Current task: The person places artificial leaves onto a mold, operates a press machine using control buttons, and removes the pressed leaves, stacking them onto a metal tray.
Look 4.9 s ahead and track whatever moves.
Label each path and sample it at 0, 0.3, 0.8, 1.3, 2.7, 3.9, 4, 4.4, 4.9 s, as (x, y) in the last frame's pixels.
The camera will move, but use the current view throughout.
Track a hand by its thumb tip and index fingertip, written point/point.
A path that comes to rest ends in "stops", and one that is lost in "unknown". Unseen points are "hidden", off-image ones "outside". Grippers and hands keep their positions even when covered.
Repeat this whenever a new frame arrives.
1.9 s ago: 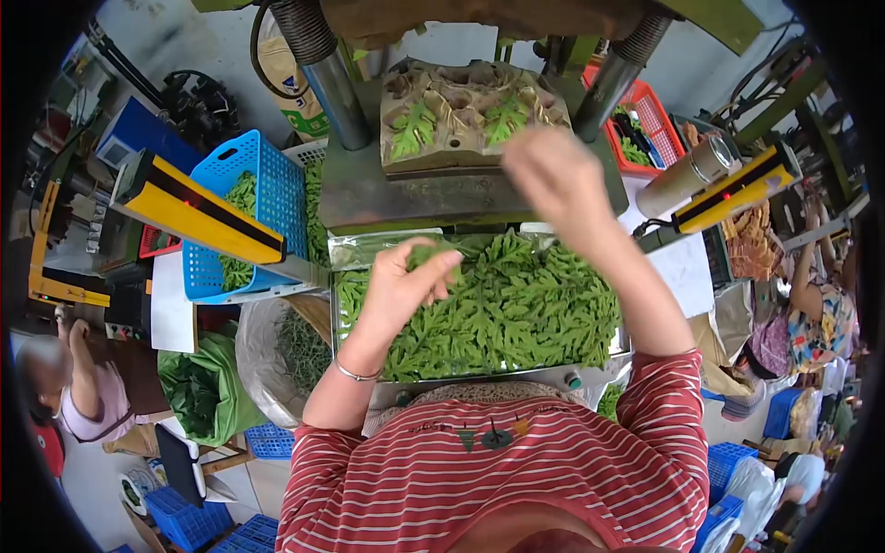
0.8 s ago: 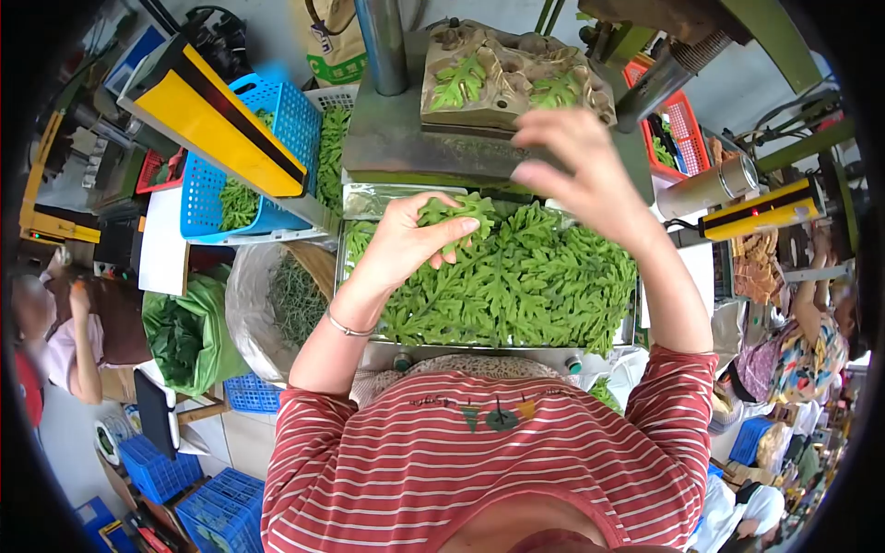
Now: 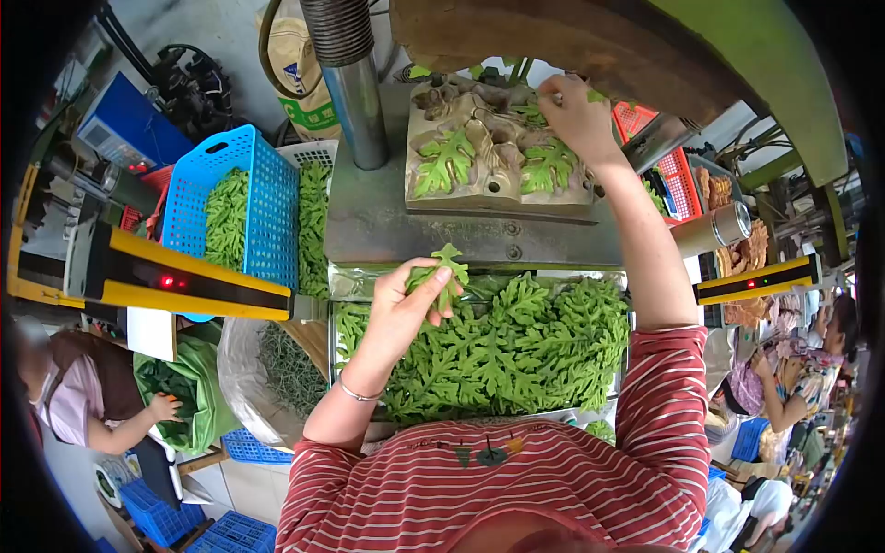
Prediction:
bunch of small green leaves: (438, 275) (436, 285) (417, 322) (390, 287) (430, 287) hidden hidden hidden hidden
small green artificial leaf: hidden hidden (460, 269) (436, 106) (443, 106) (443, 106) (443, 106) (443, 106) hidden
small green artificial leaf: hidden hidden hidden hidden hidden (589, 159) (584, 157) (590, 167) (616, 183)
left hand: (447, 272)/(452, 269) (442, 281)/(446, 276) (435, 322)/(446, 303) (393, 270)/(409, 261) (437, 267)/(441, 263) (497, 308)/(510, 298) (491, 295)/(502, 288) (514, 207)/(521, 196) (580, 112)/(584, 117)
right hand: (548, 103)/(551, 108) (543, 108)/(545, 113) (492, 266)/(504, 266) (450, 102)/(451, 101) (501, 139)/(498, 128) (613, 150)/(609, 146) (605, 149)/(601, 144) (602, 159)/(596, 150) (635, 194)/(629, 181)

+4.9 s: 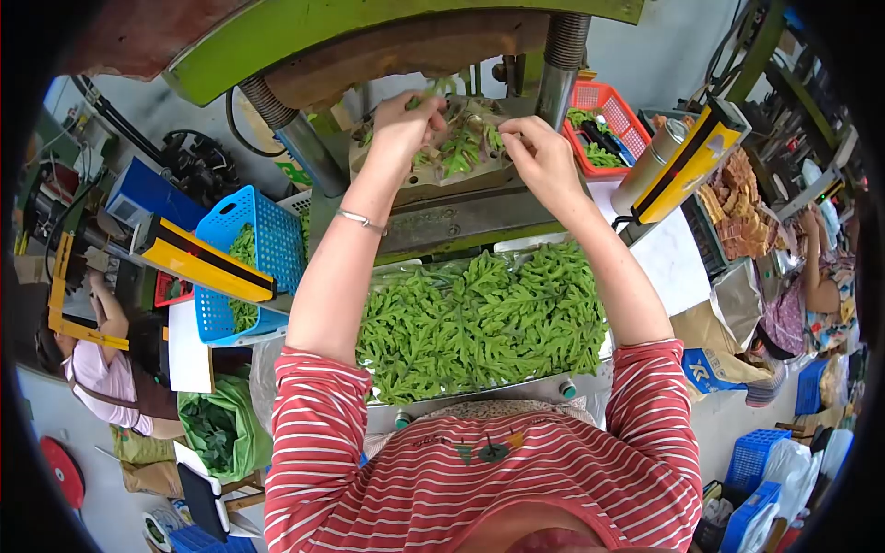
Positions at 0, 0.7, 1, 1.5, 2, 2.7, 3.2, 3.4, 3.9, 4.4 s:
green artificial leaf sprig: hidden hidden hidden hidden hidden hidden hidden (536, 440) (538, 425) (566, 448)
left hand: (434, 98)/(443, 100) (421, 166)/(431, 171) (420, 248)/(424, 246) (405, 409)/(399, 413) (436, 355)/(428, 348) (466, 387)/(454, 359) (479, 399)/(477, 386) (458, 396)/(453, 383) (439, 341)/(434, 333) (516, 430)/(518, 419)
right hand: (513, 140)/(508, 133) (440, 60)/(430, 61) (456, 122)/(450, 125) (536, 374)/(535, 371) (551, 376)/(552, 372) (542, 402)/(544, 408) (539, 449)/(550, 435) (485, 447)/(482, 431) (527, 403)/(525, 407) (542, 441)/(536, 445)

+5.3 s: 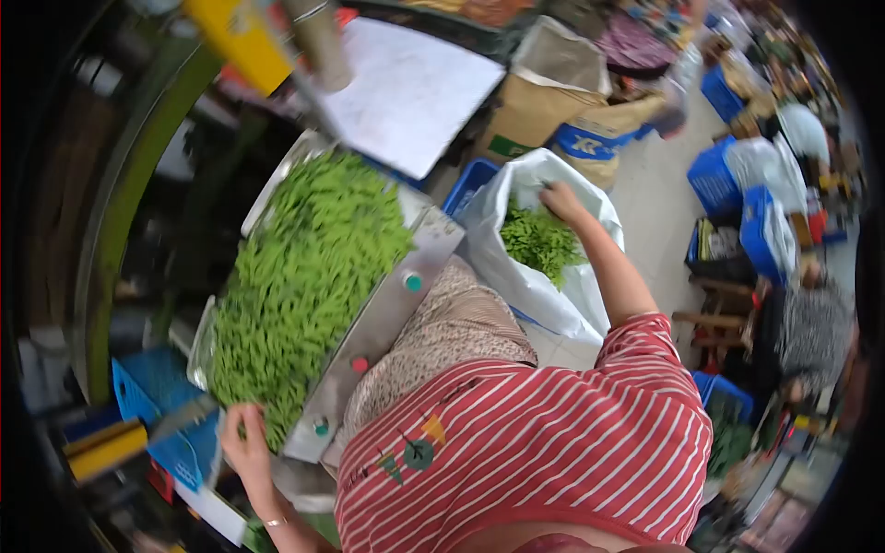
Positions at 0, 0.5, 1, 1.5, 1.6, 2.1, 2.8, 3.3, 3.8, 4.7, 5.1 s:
large green artificial leaf: hidden hidden hidden hidden hidden hidden (238, 362) (231, 378) (91, 281) (126, 227) (126, 227)
large green artificial leaf: hidden hidden hidden hidden hidden hidden hidden hidden (221, 346) (222, 352) (129, 365)
left hand: (250, 409)/(258, 414) (268, 467)/(267, 467) (235, 379)/(229, 374) (243, 348)/(239, 344) (247, 345)/(243, 339) (256, 351)/(253, 348) (221, 360)/(220, 350) (197, 362)/(204, 357) (187, 343)/(190, 338) (185, 346)/(188, 340) (176, 370)/(181, 367)
right hand: (527, 200)/(532, 203) (287, 279)/(281, 273) (253, 315)/(253, 306) (251, 309)/(243, 308) (250, 310)/(242, 312) (258, 308)/(251, 305) (197, 329)/(196, 328) (196, 350)/(192, 348) (82, 268)/(82, 263) (192, 332)/(187, 331) (99, 354)/(95, 349)

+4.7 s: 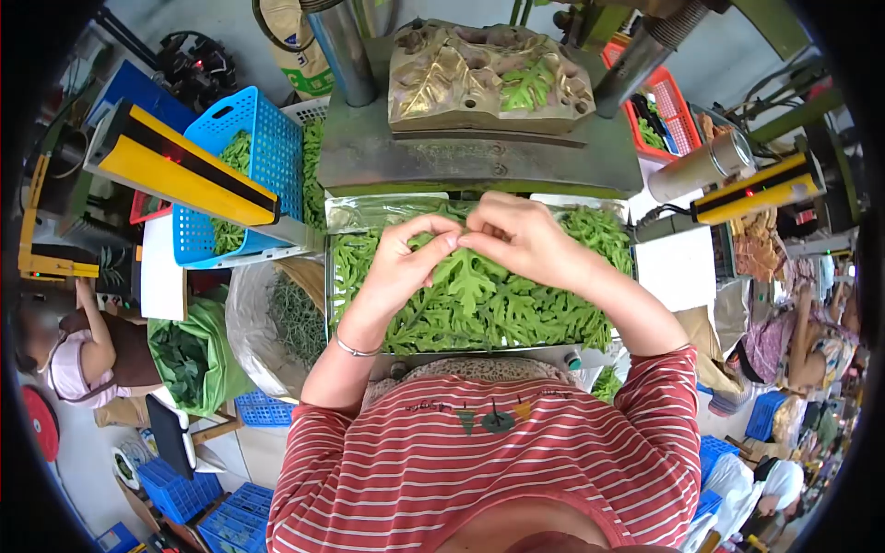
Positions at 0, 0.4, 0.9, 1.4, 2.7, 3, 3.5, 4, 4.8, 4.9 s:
large green artificial leaf: (467, 278) (448, 205) (423, 88) stops
large green artificial leaf: hidden hidden (422, 238) (405, 208) (574, 236) (548, 158) (487, 31) hidden hidden hidden
left hand: (454, 237)/(457, 233) (431, 248)/(434, 248) (407, 220)/(411, 217) (393, 202)/(394, 191) (490, 271)/(490, 274) (480, 264)/(471, 261) (458, 214)/(452, 208) (442, 191)/(436, 186) (471, 247)/(467, 241) (451, 251)/(446, 246)
right hand: (476, 239)/(474, 232) (459, 160)/(456, 146) (442, 65)/(435, 50) (433, 133)/(424, 121) (603, 214)/(588, 228) (517, 228)/(516, 230) (507, 32)/(496, 21) (468, 30)/(462, 30) (497, 242)/(489, 227) (509, 234)/(500, 226)

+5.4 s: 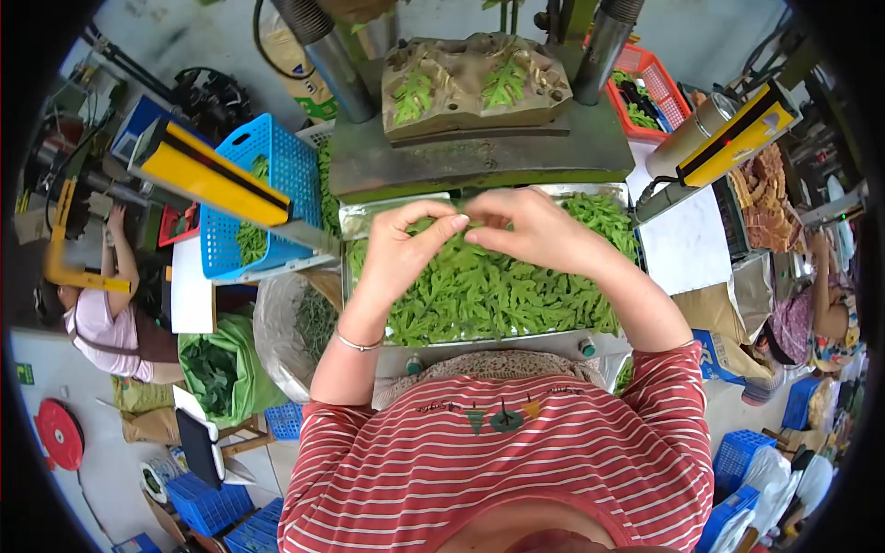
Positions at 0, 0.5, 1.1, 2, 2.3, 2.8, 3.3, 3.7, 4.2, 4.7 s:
large green artificial leaf: (463, 238) (520, 34) hidden hidden hidden hidden hidden hidden hidden hidden
bunch of small green leaves: hidden hidden hidden (447, 243) (440, 218) (415, 215) (432, 202) (421, 171) (418, 186) (413, 200)
small green artificial leaf: hidden hidden hidden hidden hidden (468, 166) (459, 178) (485, 40) (490, 49) (490, 52)
left hand: (454, 226)/(457, 219) (458, 168)/(469, 161) (470, 223)/(476, 224) (468, 246)/(470, 249) (462, 216)/(464, 220) (441, 204)/(449, 201) (449, 197)/(454, 188) (426, 160)/(443, 152) (411, 172)/(434, 164) (414, 185)/(431, 183)
right hand: (482, 234)/(474, 229) (543, 39)/(537, 37) (491, 203)/(495, 194) (478, 248)/(481, 231) (475, 181)/(476, 178) (483, 160)/(481, 163) (476, 163)/(473, 158) (497, 34)/(499, 45) (492, 37)/(505, 36) (499, 36)/(504, 36)

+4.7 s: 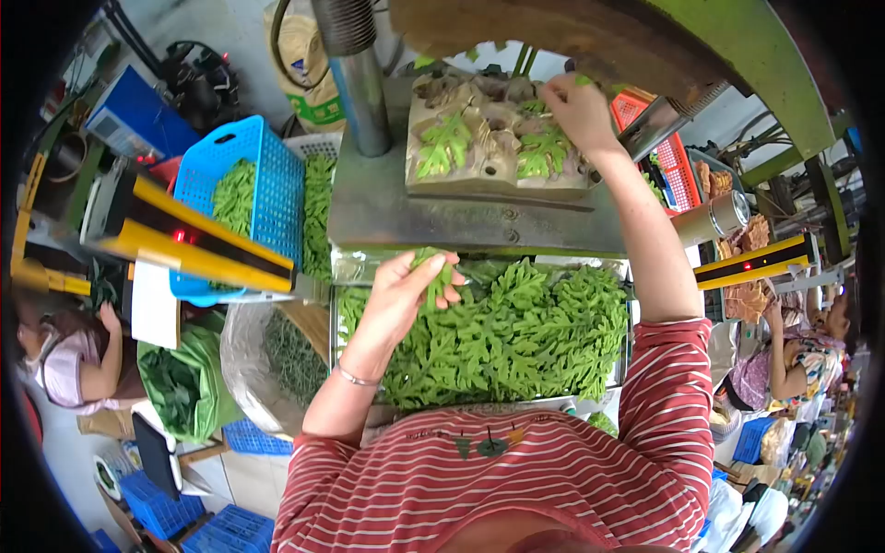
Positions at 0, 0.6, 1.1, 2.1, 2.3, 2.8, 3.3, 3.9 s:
bunch of small green leaves: (436, 276) (440, 336) (392, 263) (447, 312) (447, 286) (422, 257) (450, 335) (483, 292)
small green artificial leaf: hidden (464, 313) (439, 97) stops
small green artificial leaf: hidden hidden hidden (537, 194) (507, 150) (490, 137) stops
small green artificial leaf: hidden hidden hidden hidden hidden hidden (540, 253) (584, 144)
left hand: (440, 261)/(456, 258) (449, 324)/(451, 313) (401, 249)/(409, 246) (464, 295)/(475, 296) (453, 269)/(471, 265) (431, 243)/(438, 236) (462, 315)/(474, 301) (504, 284)/(515, 277)
right hand: (549, 92)/(551, 91) (490, 292)/(492, 280) (450, 87)/(451, 85) (550, 167)/(544, 166) (512, 131)/(509, 130) (500, 186)/(495, 165) (564, 262)/(560, 255) (602, 133)/(598, 128)

